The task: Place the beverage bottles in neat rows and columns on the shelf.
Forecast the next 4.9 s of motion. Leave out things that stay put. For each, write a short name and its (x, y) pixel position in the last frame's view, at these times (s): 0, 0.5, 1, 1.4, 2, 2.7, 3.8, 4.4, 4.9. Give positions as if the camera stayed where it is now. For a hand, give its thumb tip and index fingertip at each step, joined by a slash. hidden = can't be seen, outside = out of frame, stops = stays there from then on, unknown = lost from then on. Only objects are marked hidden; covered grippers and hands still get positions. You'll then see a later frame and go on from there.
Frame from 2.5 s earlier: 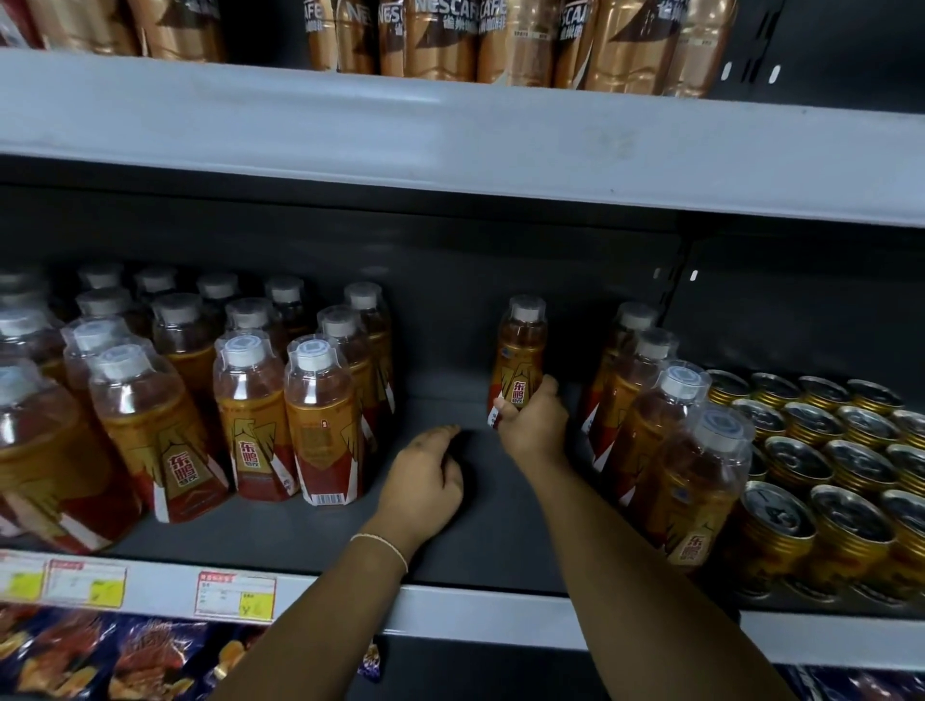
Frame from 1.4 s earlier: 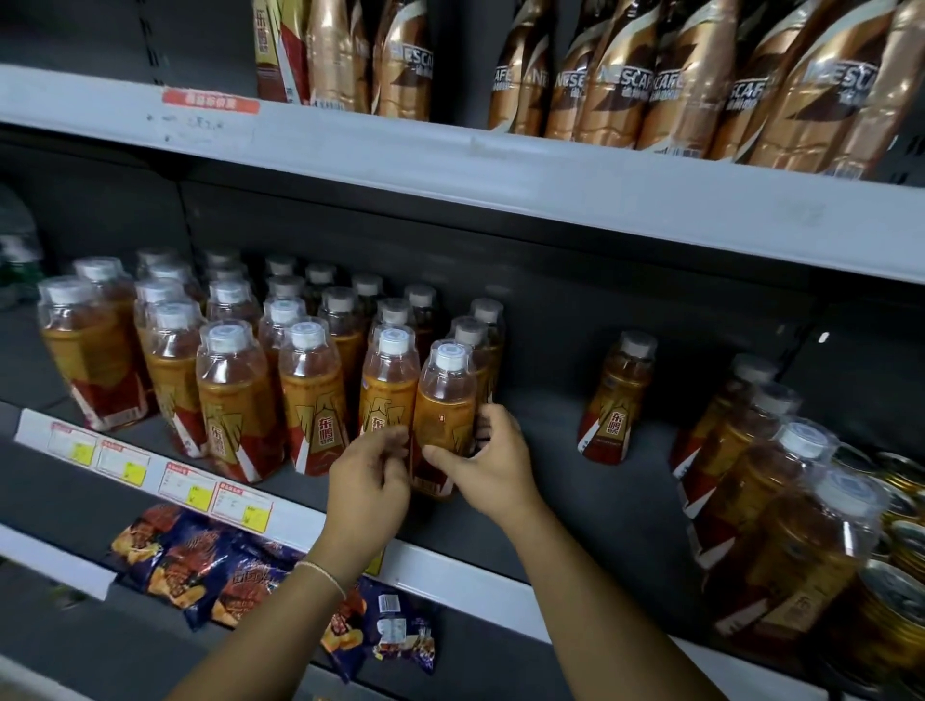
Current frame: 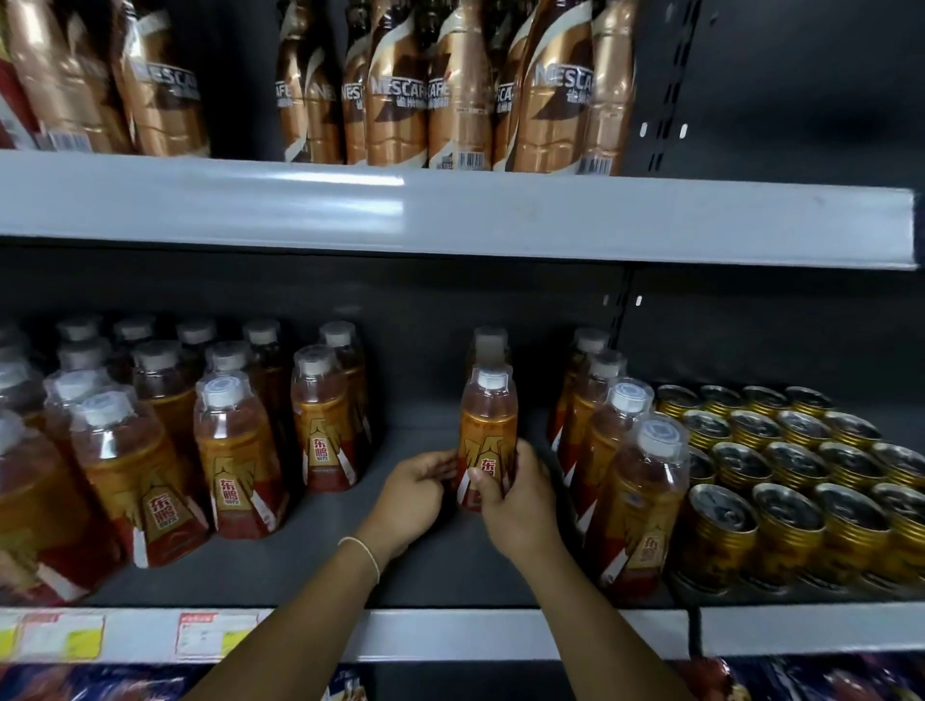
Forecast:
amber drink bottle with clear cap: (487, 437) (491, 420) (491, 419) (485, 402) stops
amber drink bottle with clear cap: (324, 418) (324, 418) (324, 418) (324, 418) (323, 426) (422, 484) (495, 461) (496, 457) (491, 442)
left hand: (434, 497)/(473, 455) (447, 483)/(463, 446) (451, 488)/(465, 452) (330, 461)/(356, 427) (262, 496)/(279, 451) (423, 543)/(423, 489) (485, 510)/(471, 459) (486, 509)/(467, 458) (318, 490)/(329, 463)
right hand: (476, 467)/(510, 436) (483, 451)/(518, 423) (481, 453)/(511, 429) (423, 457)/(438, 437) (327, 451)/(358, 410) (421, 519)/(445, 459) (503, 510)/(511, 462) (506, 506)/(516, 466) (372, 504)/(374, 477)

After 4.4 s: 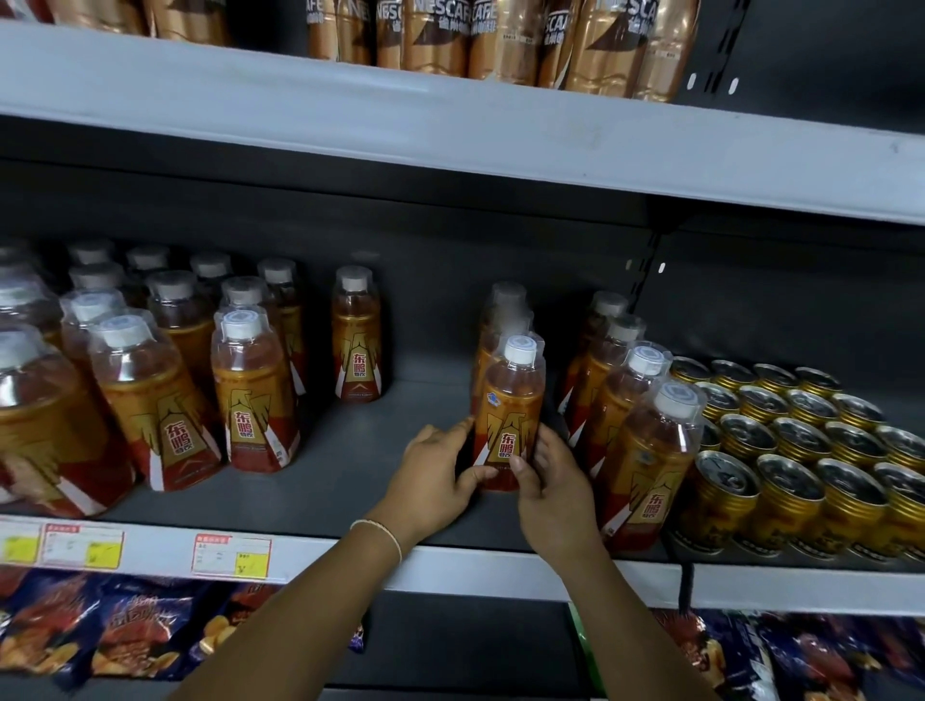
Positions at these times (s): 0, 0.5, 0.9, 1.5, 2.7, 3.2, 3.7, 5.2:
amber drink bottle with clear cap: (509, 411) (507, 395) (507, 395) (507, 395) (507, 395) (507, 395) (507, 395) (513, 373)
amber drink bottle with clear cap: (254, 390) (254, 390) (249, 392) (324, 432) (520, 464) stops
left hand: (494, 461)/(477, 411) (331, 430)/(342, 405) (196, 462)/(215, 422) (326, 492)/(325, 421) (505, 524)/(497, 468) (503, 515)/(490, 460) (500, 519)/(484, 462) (480, 347)/(523, 363)
right hand: (513, 460)/(525, 422) (384, 446)/(387, 421) (228, 415)/(249, 368) (316, 452)/(325, 394) (516, 509)/(536, 465) (516, 510)/(528, 460) (514, 506)/(528, 462) (486, 518)/(538, 492)

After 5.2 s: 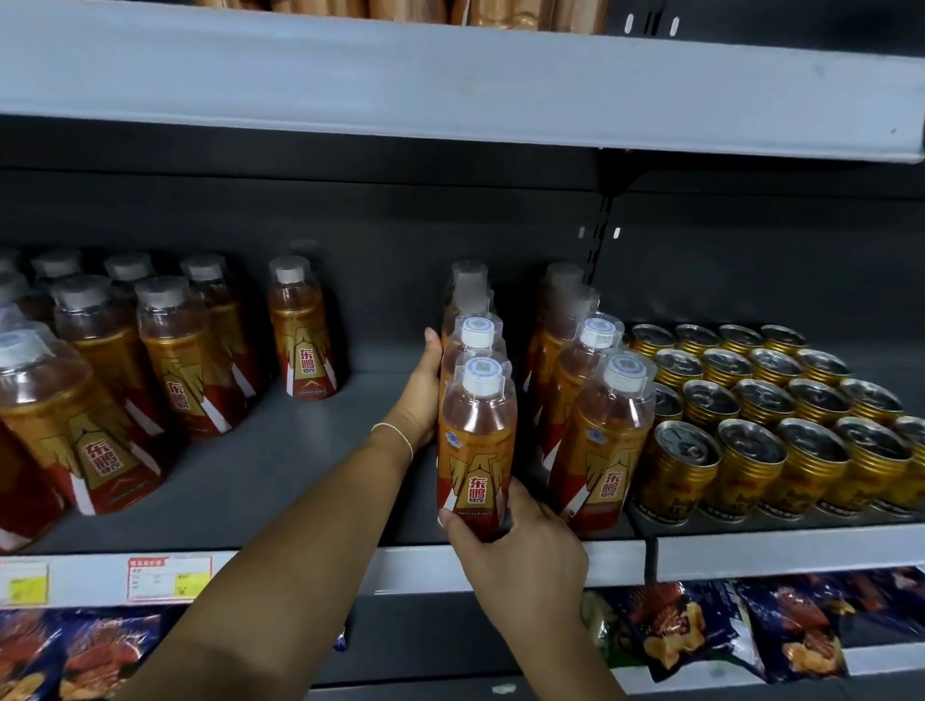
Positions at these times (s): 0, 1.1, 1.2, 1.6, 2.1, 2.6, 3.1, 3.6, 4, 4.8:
amber drink bottle with clear cap: (465, 293) (493, 289) (494, 291) (492, 289) (493, 289) (485, 313) stops
amber drink bottle with clear cap: (464, 321) (494, 318) (496, 318) (495, 318) (496, 319) (487, 344) stops
amber drink bottle with clear cap: (467, 357) (502, 353) (503, 353) (503, 353) (503, 356) (496, 380) stops
amber drink bottle with clear cap: (476, 445) (514, 445) (516, 445) (516, 445) (515, 445) (517, 437) stops
amber drink bottle with clear cap: (302, 328) (302, 328) (302, 328) (302, 328) (302, 328) (302, 328) (302, 328) (305, 331) (369, 343) (388, 332)
left hand: (432, 331)/(480, 345) (459, 365)/(518, 374) (459, 364)/(520, 375) (460, 370)/(509, 389) (462, 374)/(511, 390) (431, 398)/(440, 393) (270, 389)/(262, 355) (271, 404)/(280, 360) (342, 395)/(358, 362) (334, 402)/(353, 366)
right hand: (442, 511)/(498, 478) (484, 502)/(527, 473) (485, 501)/(529, 475) (485, 503)/(529, 478) (485, 501)/(529, 474) (494, 522)/(534, 491) (314, 402)/(344, 371) (301, 371)/(313, 349) (365, 381)/(388, 350) (376, 377)/(404, 359)

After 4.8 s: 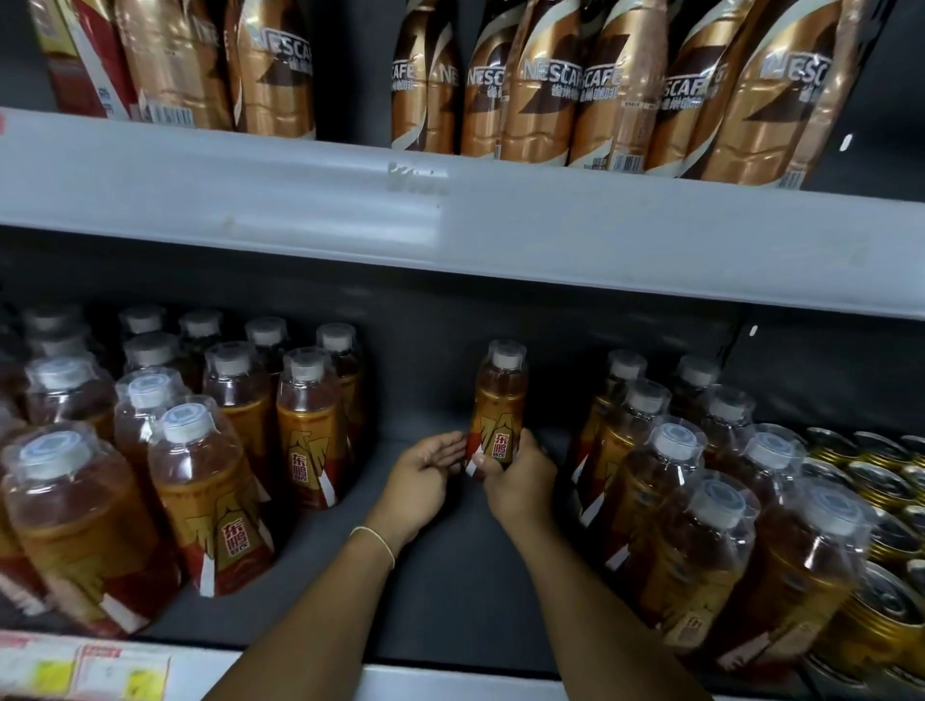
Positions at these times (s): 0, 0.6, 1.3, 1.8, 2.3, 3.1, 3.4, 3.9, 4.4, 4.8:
amber drink bottle with clear cap: (497, 411) (499, 375) stops
amber drink bottle with clear cap: (314, 428) (314, 428) (359, 454) (480, 464) (497, 448) (498, 427) stops
amber drink bottle with clear cap: (344, 376) (344, 376) (344, 376) (344, 376) (344, 376) (344, 376) (344, 376) (345, 395) (405, 488) (480, 510)
left hand: (438, 482)/(456, 443) (348, 497)/(353, 467) (357, 513)/(341, 476) (477, 516)/(464, 475) (492, 492)/(476, 454) (473, 493)/(450, 441) (345, 476)/(328, 419) (337, 486)/(308, 422) (397, 551)/(395, 485) (469, 576)/(465, 523)
right hand: (481, 457)/(508, 439) (382, 451)/(399, 436) (359, 471)/(362, 425) (477, 487)/(497, 445) (493, 476)/(511, 447) (509, 468)/(534, 446) (375, 430)/(390, 403) (330, 406)/(350, 377) (398, 507)/(411, 445) (471, 547)/(499, 491)

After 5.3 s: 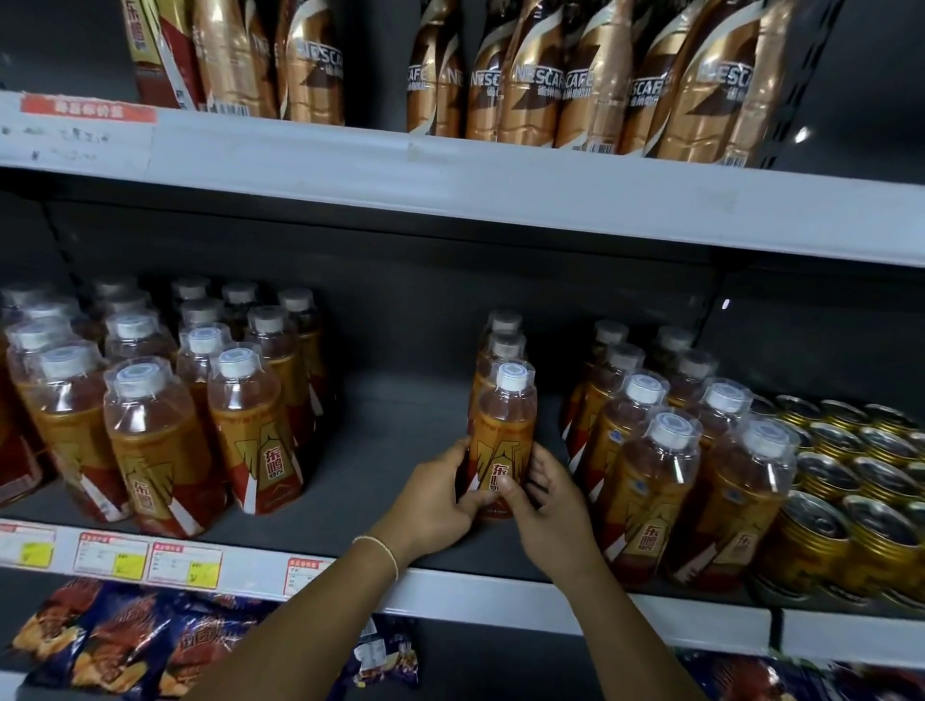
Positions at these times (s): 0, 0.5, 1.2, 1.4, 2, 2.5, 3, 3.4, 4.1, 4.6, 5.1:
amber drink bottle with clear cap: (497, 364) (497, 364) (497, 364) (497, 364) (497, 364) (497, 364) (497, 364) (497, 364) (497, 364) (503, 360) (521, 360)
amber drink bottle with clear cap: (500, 438) (500, 437) (499, 415) (499, 415) (499, 415) (499, 415) (499, 415) (499, 415) (499, 415) (506, 397) (524, 397)
amber drink bottle with clear cap: (254, 431) (254, 431) (254, 431) (257, 421) (389, 470) (489, 484) (502, 483) (503, 483) (503, 483) (504, 484) (524, 483)
left hand: (493, 490)/(485, 443) (490, 487)/(478, 433) (244, 484)/(255, 474) (230, 491)/(239, 486) (383, 538)/(375, 485) (472, 549)/(467, 490) (486, 542)/(475, 483) (463, 554)/(474, 490) (462, 361)/(516, 388) (470, 368)/(519, 390) (487, 371)/(539, 392)
right hand: (499, 480)/(512, 444) (501, 482)/(518, 444) (284, 479)/(302, 407) (275, 490)/(275, 428) (370, 542)/(402, 475) (485, 540)/(505, 492) (500, 534)/(518, 481) (501, 534)/(520, 483) (485, 552)/(539, 509) (472, 545)/(524, 515) (493, 542)/(544, 511)

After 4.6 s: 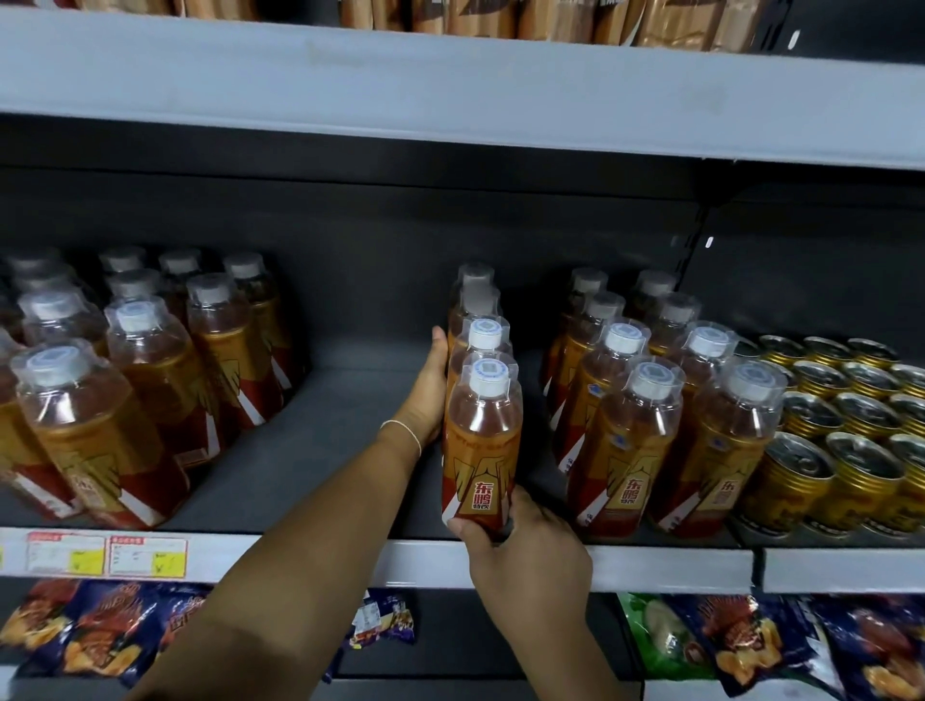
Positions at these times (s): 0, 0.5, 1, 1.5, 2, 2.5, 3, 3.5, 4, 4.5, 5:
amber drink bottle with clear cap: (471, 288) (488, 287) (500, 289) (508, 289) (509, 288) (510, 289) (509, 290) (503, 314) stops
amber drink bottle with clear cap: (473, 317) (490, 315) (505, 315) (513, 315) (513, 316) (514, 317) (515, 318) (508, 344) stops
amber drink bottle with clear cap: (477, 357) (495, 356) (510, 356) (516, 355) (519, 355) (519, 356) (520, 355) (516, 381) stops
amber drink bottle with clear cap: (481, 447) (501, 445) (519, 446) (526, 443) (526, 443) (528, 443) (530, 444) stops
amber drink bottle with clear cap: (98, 438) (98, 438) (98, 438) (98, 438) (98, 438) (98, 438) (98, 438) (98, 438) (98, 438) (107, 431) (260, 425)
left hand: (440, 328)/(494, 348) (459, 330)/(515, 349) (476, 333)/(516, 354) (484, 335)/(521, 353) (474, 354)/(528, 370) (475, 354)/(529, 370) (477, 355)/(529, 373) (464, 404)/(473, 410) (216, 431)/(234, 417) (19, 444)/(22, 454) (194, 477)/(227, 438)
right hand: (450, 512)/(505, 476) (472, 506)/(524, 470) (493, 507)/(543, 472) (500, 506)/(549, 473) (500, 506)/(545, 481) (502, 509)/(547, 478) (504, 505)/(548, 481) (513, 520)/(555, 511) (277, 491)/(290, 453) (73, 501)/(157, 428) (231, 474)/(259, 418)

